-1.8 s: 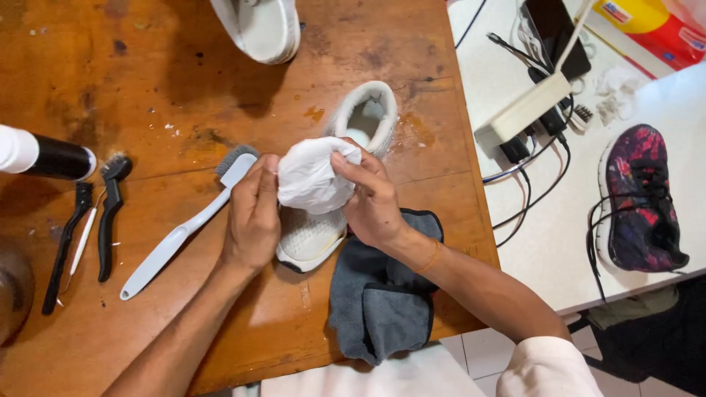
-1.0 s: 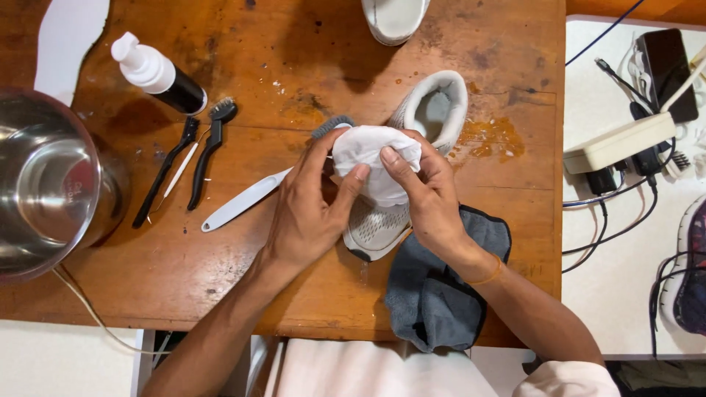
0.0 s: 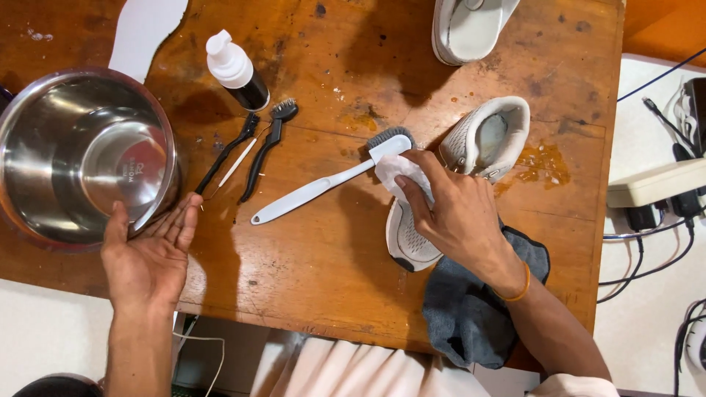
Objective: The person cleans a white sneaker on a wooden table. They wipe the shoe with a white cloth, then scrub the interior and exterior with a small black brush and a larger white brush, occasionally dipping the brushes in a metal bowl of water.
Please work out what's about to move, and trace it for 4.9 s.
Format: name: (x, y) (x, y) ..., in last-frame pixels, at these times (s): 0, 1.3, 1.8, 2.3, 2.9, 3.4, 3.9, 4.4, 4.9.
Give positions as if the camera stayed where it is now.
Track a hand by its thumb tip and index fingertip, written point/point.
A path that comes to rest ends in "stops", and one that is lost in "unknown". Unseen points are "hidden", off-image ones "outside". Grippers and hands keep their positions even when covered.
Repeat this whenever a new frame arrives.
white sneaker with gold logo: (461, 171) (461, 171) (461, 171) (461, 171) (463, 190) (471, 192) stops
white cloth: (399, 174) (400, 174) (418, 168) (428, 172) (490, 180) (497, 215) (469, 260) (474, 257) (458, 262)
metal bowl: (88, 159) outside outside outside outside stops
left hand: (118, 203)/(159, 194) outside (333, 35)/(346, 26) (332, 45)/(344, 36) (338, 43)/(347, 66) (484, 224)/(514, 200) (445, 256)/(476, 259) (452, 247)/(477, 245) (405, 257)/(460, 244)
right hand: (405, 180)/(410, 158) (405, 179)/(408, 157) (419, 177)/(425, 145) (427, 184)/(434, 143) (505, 167)/(498, 152) (493, 240)/(507, 190) (494, 257)/(485, 249) (491, 262)/(492, 241) (473, 281)/(475, 257)

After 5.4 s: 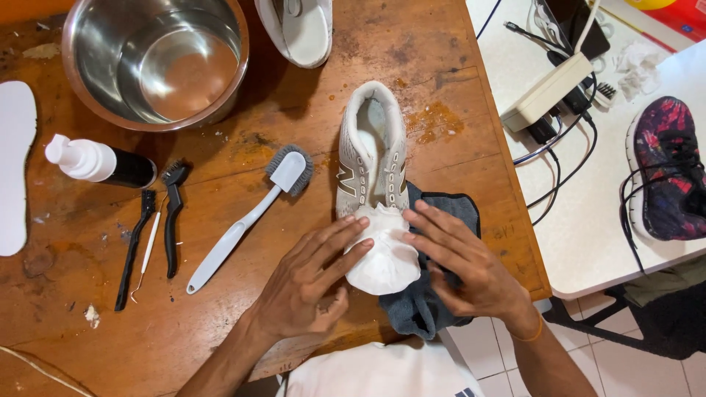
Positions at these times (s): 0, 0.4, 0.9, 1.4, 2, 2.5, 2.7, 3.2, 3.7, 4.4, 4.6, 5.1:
white sneaker with gold logo: (373, 182) (373, 182) (373, 182) (373, 182) (359, 138) (361, 150) (391, 164) (442, 179) (417, 104) (409, 135) (412, 128) (400, 131)
white cloth: (382, 251) (384, 253) (387, 251) (386, 250) (364, 198) (372, 217) (407, 250) (506, 251) (464, 0) (446, 59) (453, 54) (420, 39)
left hand: (344, 282)/(370, 242) (340, 280)/(378, 248) (359, 277)/(398, 259) (358, 263)/(397, 258) (367, 234)/(363, 197) (358, 249)/(376, 220) (373, 268)/(412, 256) (388, 198)/(429, 139) (402, 164)/(411, 158) (434, 175)/(443, 154) (439, 197)/(438, 163) (174, 237)/(150, 239)
right hand: (427, 265)/(406, 236) (433, 264)/(397, 253) (446, 243)/(413, 227) (441, 229)/(421, 202) (431, 156)/(363, 172) (395, 130)/(344, 137) (424, 155)/(358, 154) (476, 134)/(437, 155) (594, 135)/(455, 113) (430, 94)/(420, 103) (432, 75)/(419, 79) (412, 77)/(400, 63)

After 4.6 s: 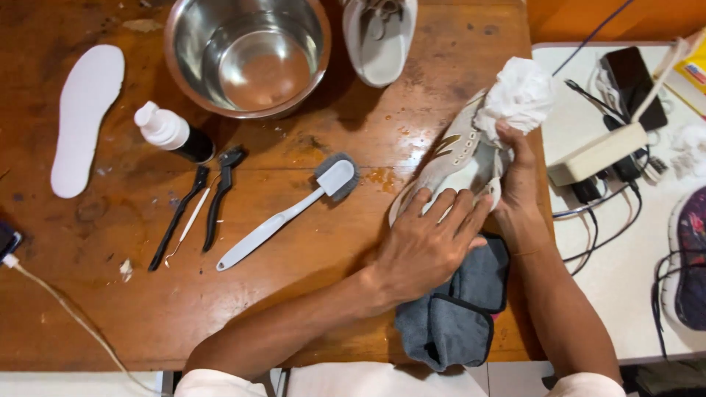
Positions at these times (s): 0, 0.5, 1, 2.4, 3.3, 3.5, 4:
white sneaker with gold logo: (463, 160) (446, 161) stops
white cloth: (518, 99) (490, 80) (486, 80) (495, 88) stops
slim black brush: (178, 216) (178, 216) (187, 196) (508, 167) (270, 73) (275, 98) (272, 89)
left hand: (486, 232)/(490, 199) (217, 214)/(196, 210) (193, 203)/(184, 195) (411, 207)/(441, 170) (238, 101)/(253, 80) (240, 129)/(245, 105) (233, 129)/(238, 104)
right hand: (495, 115)/(478, 115) (475, 113)/(465, 97) (470, 111)/(461, 97) (489, 117)/(462, 95) (483, 115)/(467, 100) (484, 114)/(468, 98) (487, 114)/(474, 95)

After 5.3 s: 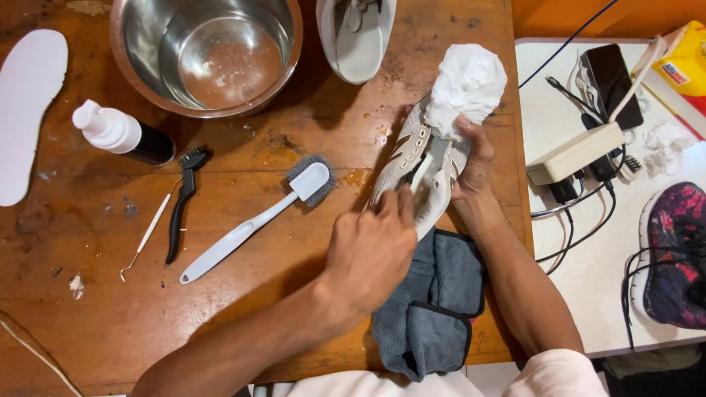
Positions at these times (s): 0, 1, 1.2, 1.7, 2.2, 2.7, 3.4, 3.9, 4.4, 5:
white sneaker with gold logo: (425, 160) (422, 168) (423, 158) (423, 174) (432, 156) (418, 164) (418, 159) (430, 156) (447, 152) (453, 156)
white cloth: (466, 88) (473, 91) (472, 93) (484, 93) (481, 87) (467, 85) (481, 82) (504, 81) (528, 87) (531, 101)
slim black brush: (404, 183) (415, 202) (451, 161) (413, 235) (448, 158) (410, 212) (401, 196) (428, 203) (402, 133) (416, 112)
left hand: (392, 231)/(404, 193) (396, 260)/(414, 214) (434, 200)/(446, 161) (393, 287)/(391, 279) (411, 195)/(423, 162) (372, 239)/(374, 206) (363, 229)/(357, 205) (354, 223)/(378, 197) (384, 188)/(369, 183) (417, 179)/(376, 167)
right hand: (453, 118)/(435, 101) (463, 124)/(424, 99) (460, 127)/(417, 105) (471, 130)/(426, 99) (459, 113)/(446, 90) (457, 119)/(436, 98) (461, 117)/(448, 96) (484, 117)/(472, 84) (505, 113)/(497, 92) (511, 119)/(494, 114)

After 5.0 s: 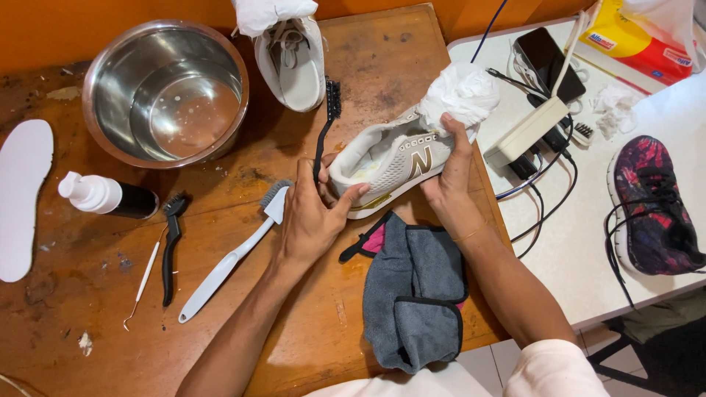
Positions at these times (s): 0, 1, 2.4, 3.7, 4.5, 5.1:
white sneaker with gold logo: (397, 160) (394, 178) (369, 199) (357, 180) (339, 203) (335, 201)
white cloth: (459, 97) (469, 171) (464, 228) hidden (418, 197) (418, 197)
slim black brush: (323, 132) (307, 84) (132, 279) (91, 339) stops
large white brush with grey bristles: (236, 254) (236, 254) (236, 254) (156, 183) (137, 151) (110, 222)
left hand: (362, 188)/(324, 184) (322, 135)/(309, 131) (147, 287)/(133, 279) (173, 181)/(101, 138) (175, 102)/(179, 123) (149, 188)/(149, 143)
right hand: (444, 117)/(434, 115) (441, 245)/(417, 211) (366, 218)/(352, 193) (364, 192)/(357, 168) (328, 224)/(323, 212) (342, 231)/(318, 216)

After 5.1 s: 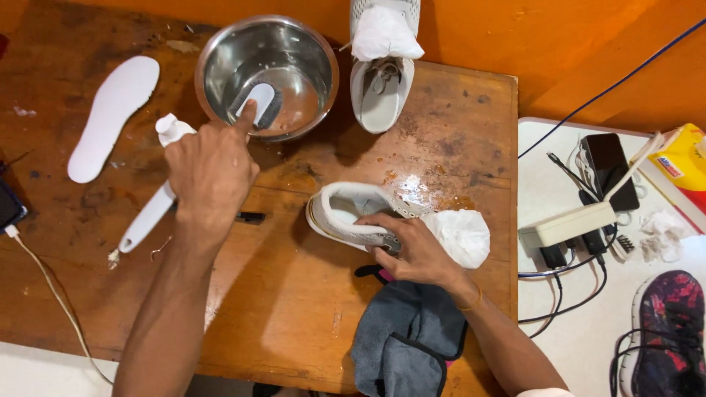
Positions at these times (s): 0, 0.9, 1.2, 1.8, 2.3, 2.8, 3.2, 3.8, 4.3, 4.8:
white sneaker with gold logo: (381, 221) (374, 236) (371, 235) (366, 232) (370, 234) (364, 233) (364, 231) (366, 235) (367, 248) (366, 241)
large white brush with grey bristles: (199, 168) (214, 187) (240, 215) (254, 284) (270, 284) (273, 278) (309, 294) (302, 284) (298, 298) (312, 289)
left hand: (236, 152)/(249, 115) (244, 169)/(260, 134) (259, 200)/(267, 199) (274, 270)/(294, 236) (304, 264)/(308, 242) (303, 254)/(307, 238) (325, 283)/(345, 253) (320, 281)/(336, 248) (319, 285)/(322, 257) (324, 278)/(343, 255)
right hand: (377, 250)/(361, 228) (366, 262)/(353, 239) (362, 267)/(349, 244) (354, 257)/(344, 244) (361, 258)/(344, 240) (356, 257)/(341, 238) (360, 267)/(373, 267) (352, 260)/(344, 247) (373, 263)/(371, 246) (384, 251)/(376, 239)

